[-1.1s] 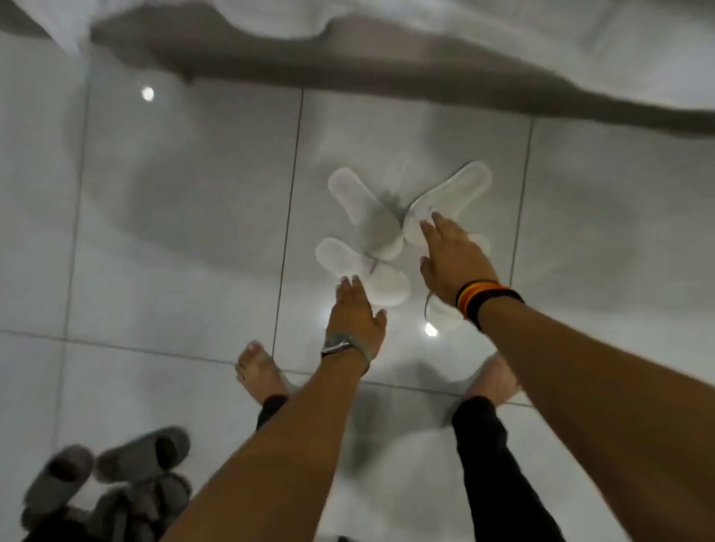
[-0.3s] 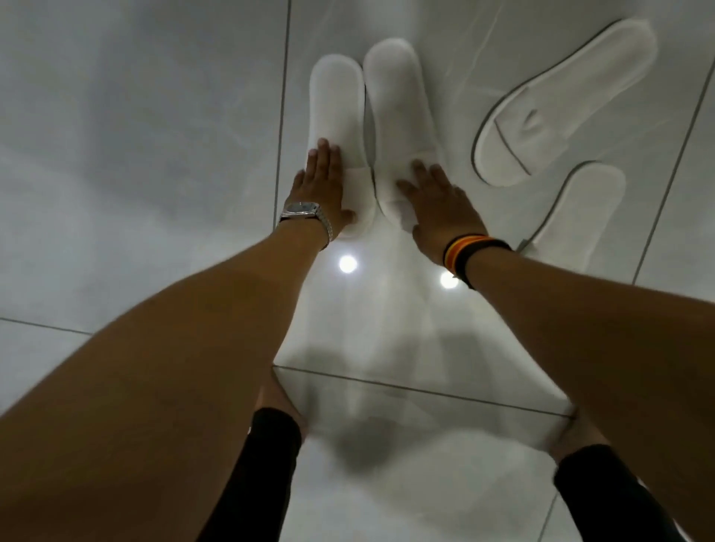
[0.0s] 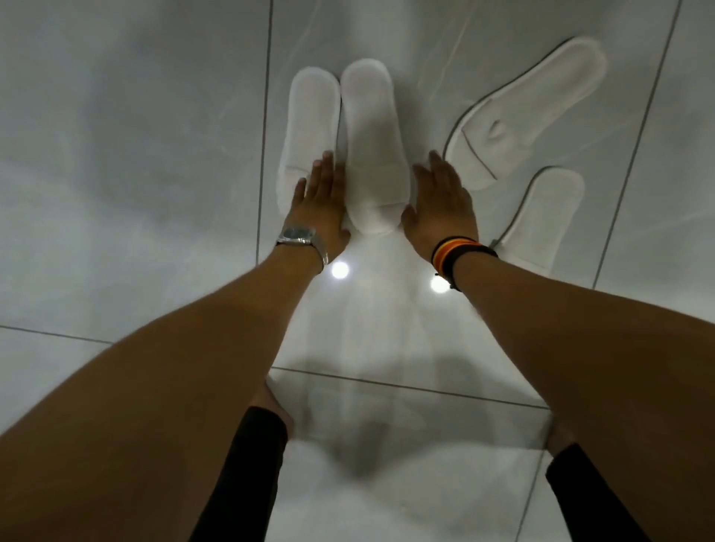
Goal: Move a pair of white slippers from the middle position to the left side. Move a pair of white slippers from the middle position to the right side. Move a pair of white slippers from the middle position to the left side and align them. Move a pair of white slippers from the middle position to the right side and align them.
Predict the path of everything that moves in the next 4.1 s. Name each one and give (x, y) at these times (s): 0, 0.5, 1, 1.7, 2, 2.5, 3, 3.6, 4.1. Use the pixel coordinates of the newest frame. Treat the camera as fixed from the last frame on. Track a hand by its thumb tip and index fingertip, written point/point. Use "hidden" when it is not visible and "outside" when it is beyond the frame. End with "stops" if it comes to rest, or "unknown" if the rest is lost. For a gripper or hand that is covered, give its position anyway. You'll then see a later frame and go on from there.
white slipper: (309, 145) (309, 145) (309, 145) (297, 147) (207, 125) (159, 124) (153, 123) hidden hidden
white slipper: (374, 145) (374, 145) (374, 145) (359, 142) (267, 148) (213, 141) (215, 145) hidden hidden
white slipper with dented strap: (525, 112) (522, 115) (561, 132) (549, 150) (549, 150) (549, 150) (549, 150) (602, 154) (668, 168)
white slipper with dark edge: (538, 227) (543, 233) (643, 157) (607, 176) (607, 176) (607, 176) (607, 176) (704, 170) outside
left hand: (349, 232)/(342, 165) (456, 192)/(488, 149) (543, 238)/(551, 190) (295, 219)/(280, 181) (215, 195)/(192, 161) (169, 188)/(150, 153) (335, 204)/(326, 157) (644, 246)/(633, 202) (697, 263)/(687, 220)
right hand: (423, 207)/(430, 163) (507, 286)/(543, 241) (592, 218)/(612, 163) (353, 234)/(348, 185) (267, 235)/(261, 192) (223, 228)/(221, 186) (390, 236)/(405, 186) (657, 256)/(680, 212) (711, 260)/outside

